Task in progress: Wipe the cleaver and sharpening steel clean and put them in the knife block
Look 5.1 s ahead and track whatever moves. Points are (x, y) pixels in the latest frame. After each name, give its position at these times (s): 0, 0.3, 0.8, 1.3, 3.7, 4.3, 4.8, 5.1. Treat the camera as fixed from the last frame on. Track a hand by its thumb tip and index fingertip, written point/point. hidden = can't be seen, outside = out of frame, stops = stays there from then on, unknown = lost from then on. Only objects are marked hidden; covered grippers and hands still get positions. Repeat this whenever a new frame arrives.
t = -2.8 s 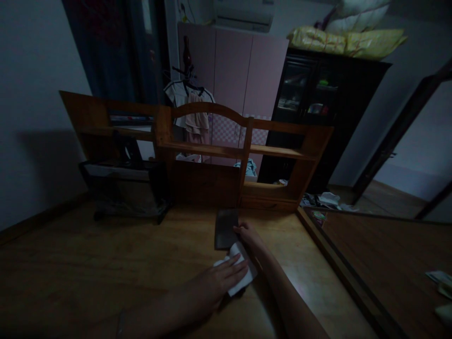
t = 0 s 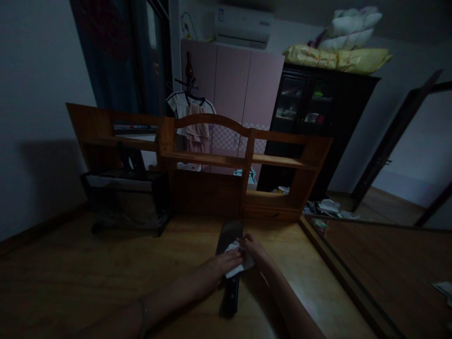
steel cleaver with black handle: (231, 252) (231, 252) (233, 241) (240, 234) (234, 238) (233, 235) (234, 236) (238, 234)
white wipe: (238, 259) (235, 265) (225, 262) (219, 267) (204, 280) (228, 247) (225, 255) (226, 242)
left hand: (228, 276)/(249, 261) (223, 287)/(243, 263) (216, 277)/(233, 260) (199, 287)/(228, 263) (214, 248)/(218, 263) (237, 258)/(244, 244) (230, 266)/(238, 251) (230, 252)/(235, 235)
right hand: (236, 239)/(241, 240) (237, 238)/(243, 240) (243, 230)/(248, 234) (247, 226)/(251, 232) (241, 230)/(248, 233) (239, 232)/(245, 236) (240, 232)/(246, 236) (243, 230)/(248, 233)

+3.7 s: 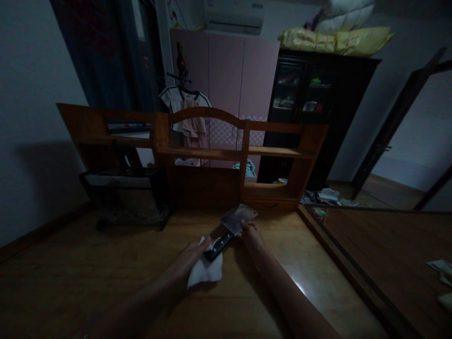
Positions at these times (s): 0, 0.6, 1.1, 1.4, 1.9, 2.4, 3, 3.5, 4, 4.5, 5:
steel cleaver with black handle: (234, 228) (232, 225) (233, 226) (237, 224) (238, 226) (228, 228) (224, 231) (227, 231) (229, 231) (229, 228) (228, 233)
white wipe: (205, 266) (227, 236) (225, 243) (226, 231) (225, 250) (213, 264) (223, 265) (216, 260) (196, 237) (223, 238) (223, 238)
left hand: (214, 237)/(218, 251) (236, 246)/(243, 233) (230, 253)/(237, 240) (229, 241)/(234, 225) (235, 263)/(245, 250) (215, 239)/(223, 244) (222, 240)/(230, 246) (214, 233)/(225, 243) (194, 223)/(205, 224) (230, 256)/(238, 241) (226, 242)/(232, 246)
right hand: (240, 220)/(247, 223) (238, 222)/(245, 225) (239, 222)/(245, 225) (241, 220)/(247, 223) (244, 218)/(250, 223) (238, 219)/(242, 221) (234, 221)/(237, 223) unknown

